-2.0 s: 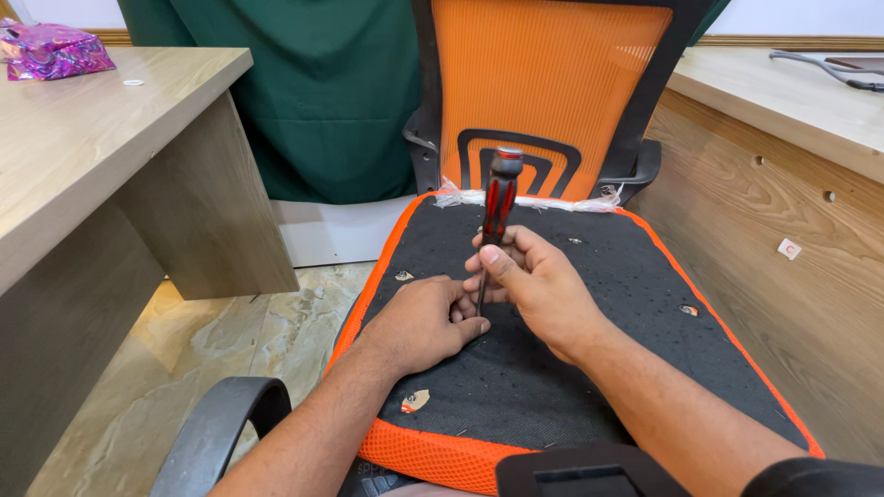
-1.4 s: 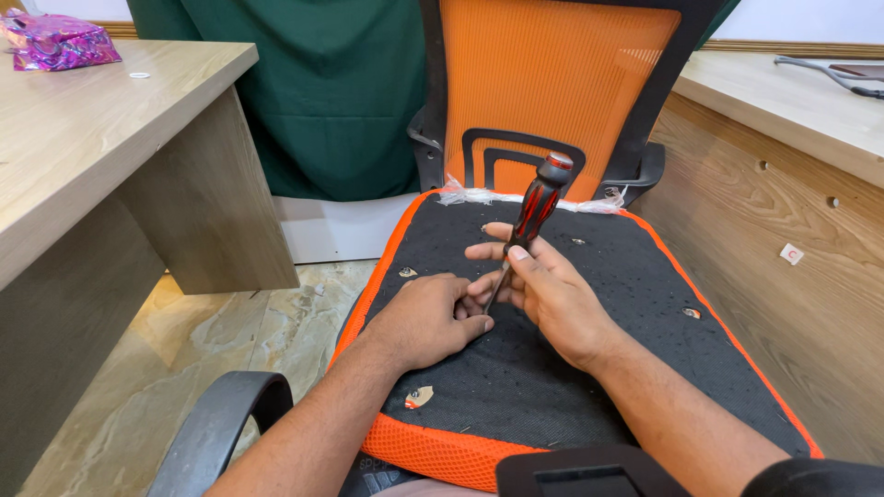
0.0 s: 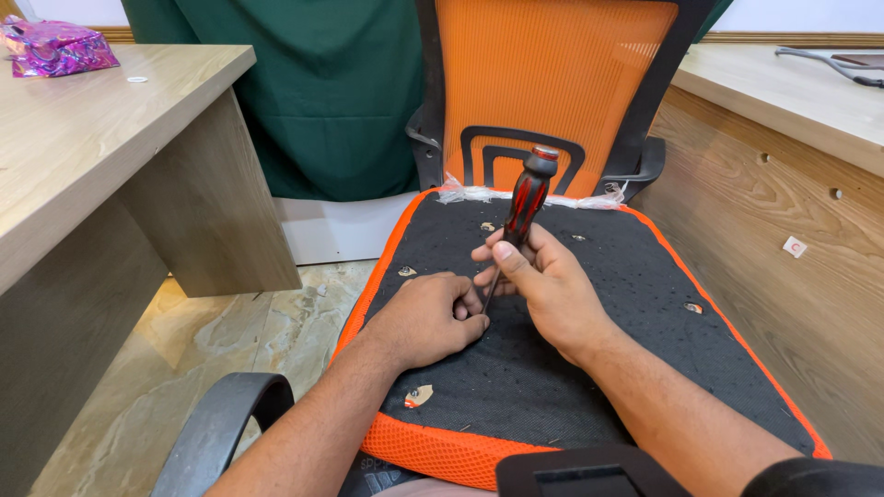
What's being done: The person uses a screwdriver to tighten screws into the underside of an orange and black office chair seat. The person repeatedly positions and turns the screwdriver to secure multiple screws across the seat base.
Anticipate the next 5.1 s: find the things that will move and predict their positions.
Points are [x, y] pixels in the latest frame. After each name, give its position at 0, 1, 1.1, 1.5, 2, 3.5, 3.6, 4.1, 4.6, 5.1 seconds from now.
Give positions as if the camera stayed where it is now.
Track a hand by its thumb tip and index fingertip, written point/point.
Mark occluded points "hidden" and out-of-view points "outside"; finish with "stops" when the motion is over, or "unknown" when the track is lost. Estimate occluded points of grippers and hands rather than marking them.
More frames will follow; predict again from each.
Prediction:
red and black screwdriver: [517, 231] [515, 229] [518, 232] [573, 217] [639, 214] [647, 237] [643, 237] [610, 239] [610, 240] [608, 224]
orange and black chair seat: [548, 312] [548, 312] [548, 312] [543, 310] [532, 307] [495, 305] [493, 305] [488, 304] stops
left hand: [481, 327]/[471, 321] [473, 326]/[467, 319] [469, 325]/[469, 321] [458, 310]/[470, 309] [483, 311]/[499, 313] [508, 333]/[514, 315] [505, 329]/[508, 317] [461, 315]/[458, 314] [546, 323]/[552, 319] [571, 329]/[554, 326]
right hand: [501, 244]/[487, 241] [508, 245]/[492, 237] [490, 248]/[499, 240] [556, 219]/[554, 223] [636, 207]/[624, 223] [647, 239]/[631, 250] [643, 238]/[629, 250] [611, 244]/[598, 255] [609, 245]/[595, 253] [609, 229]/[586, 228]

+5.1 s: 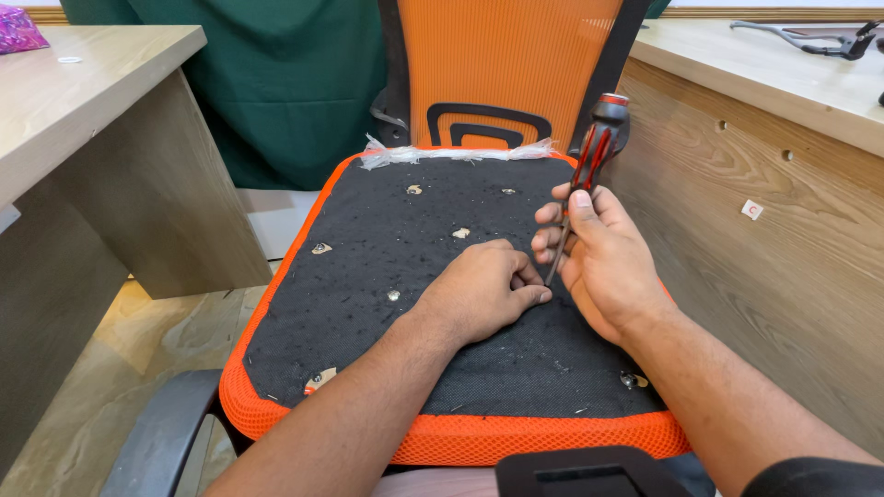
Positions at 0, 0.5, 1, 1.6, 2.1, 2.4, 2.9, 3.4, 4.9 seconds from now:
left hand: [548, 298]/[532, 297] [548, 296]/[529, 294] [545, 296]/[527, 292] [548, 299]/[531, 294] [549, 298]/[530, 295] [548, 285]/[550, 270] [559, 279]/[554, 271] [564, 278]/[563, 263] [558, 292]/[541, 289]
right hand: [582, 194]/[559, 194] [589, 166]/[553, 200] [615, 156]/[555, 207] [561, 157]/[571, 212] [570, 190]/[552, 197] [570, 198]/[542, 209] [572, 200]/[538, 210] [570, 200]/[537, 212] [558, 209]/[525, 227]

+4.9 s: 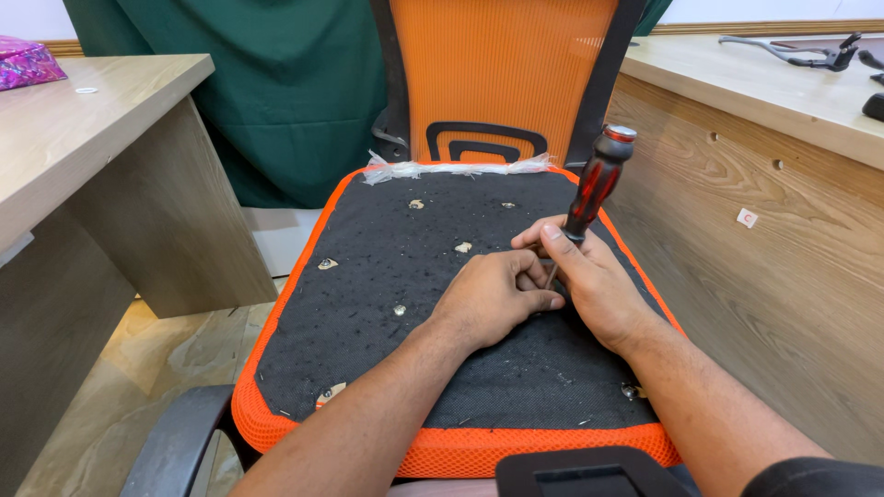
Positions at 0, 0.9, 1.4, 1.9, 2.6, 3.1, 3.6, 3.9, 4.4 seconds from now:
red and black screwdriver: [580, 220] [572, 219] [569, 218] [560, 217] [520, 218] [552, 212] stops
left hand: [554, 304]/[538, 302] [557, 301]/[546, 296] [554, 302]/[535, 298] [552, 303]/[536, 290] [553, 297]/[535, 285] [555, 293]/[555, 278] [558, 293]/[559, 285] [556, 300]/[536, 300] [558, 300]/[535, 299]
right hand: [551, 225]/[521, 242] [540, 234]/[512, 255] [538, 232]/[511, 251] [534, 234]/[508, 252] [529, 246]/[512, 251] [554, 225]/[530, 249] [558, 224]/[538, 254] [551, 227]/[525, 250] [552, 228]/[530, 254]

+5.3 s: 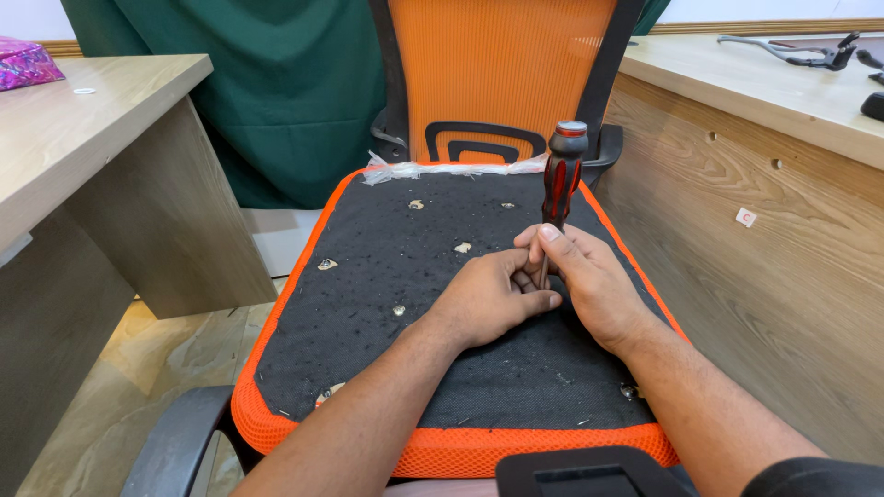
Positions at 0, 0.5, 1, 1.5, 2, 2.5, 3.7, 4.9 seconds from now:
red and black screwdriver: [554, 214] [558, 212] [577, 218] [596, 215] [571, 218] [569, 218] [563, 218] [555, 219]
left hand: [556, 303]/[541, 294] [553, 299]/[552, 281] [562, 300]/[546, 295] [546, 307]/[535, 302] [547, 308]/[530, 301] [547, 310]/[523, 305] [545, 294]/[541, 289] [546, 294]/[532, 291]
right hand: [550, 228]/[529, 256] [554, 230]/[533, 255] [557, 225]/[538, 258] [573, 214]/[553, 248] [548, 230]/[548, 271] [548, 232]/[545, 268] [535, 242]/[523, 250] [531, 241]/[514, 251]

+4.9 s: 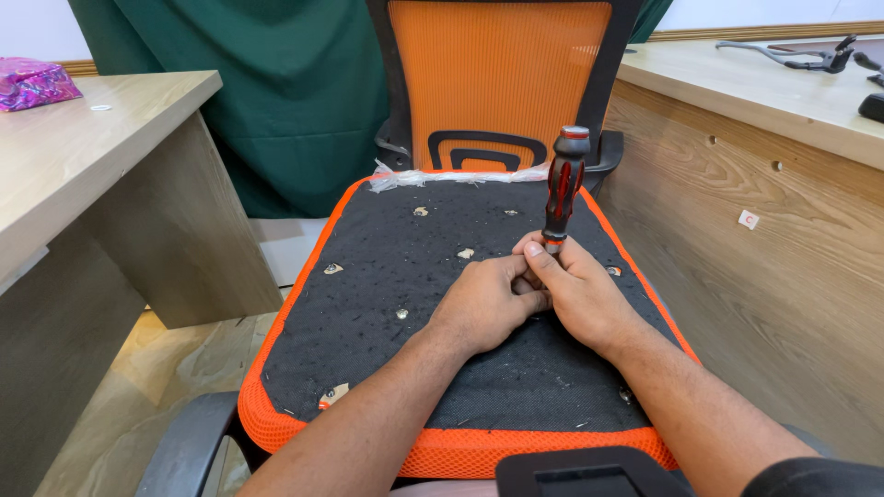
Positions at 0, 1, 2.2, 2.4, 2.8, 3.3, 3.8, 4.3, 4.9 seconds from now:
red and black screwdriver: [555, 224] [560, 223] [561, 224] [564, 226] [582, 234] [579, 231] [587, 237] [586, 244] [576, 229]

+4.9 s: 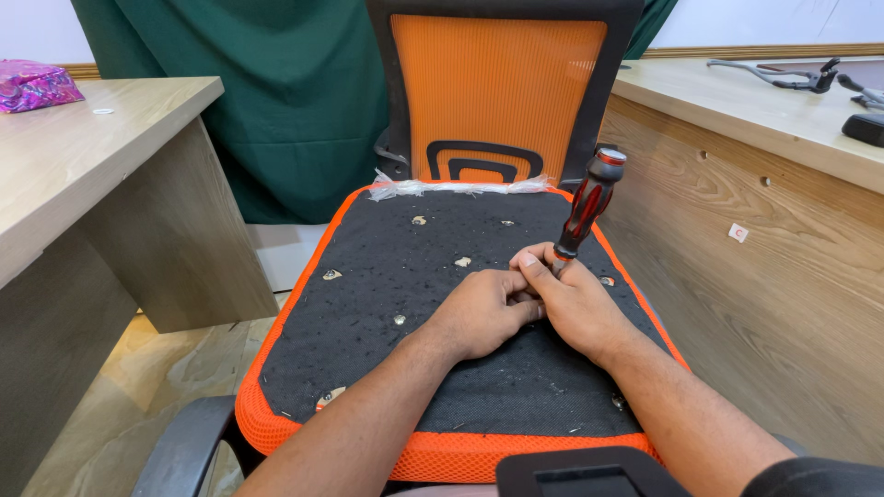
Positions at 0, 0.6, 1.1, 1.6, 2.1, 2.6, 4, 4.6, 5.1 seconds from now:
red and black screwdriver: [570, 240] [526, 231] [532, 233] [539, 230] [529, 231] [538, 232] [547, 233] stops
left hand: [545, 310]/[543, 303] [540, 302]/[527, 305] [547, 308]/[528, 303] [545, 313]/[531, 302] [543, 306]/[530, 293] [552, 306]/[542, 297] [510, 313]/[500, 313] [477, 300]/[472, 301] [475, 303]/[471, 300]
right hand: [528, 258]/[515, 271] [521, 262]/[507, 262] [524, 262]/[516, 265] [525, 258]/[521, 267] [523, 265]/[517, 271] [529, 263]/[521, 268] [533, 273]/[540, 278] [538, 275]/[530, 278] [540, 274]/[525, 273]

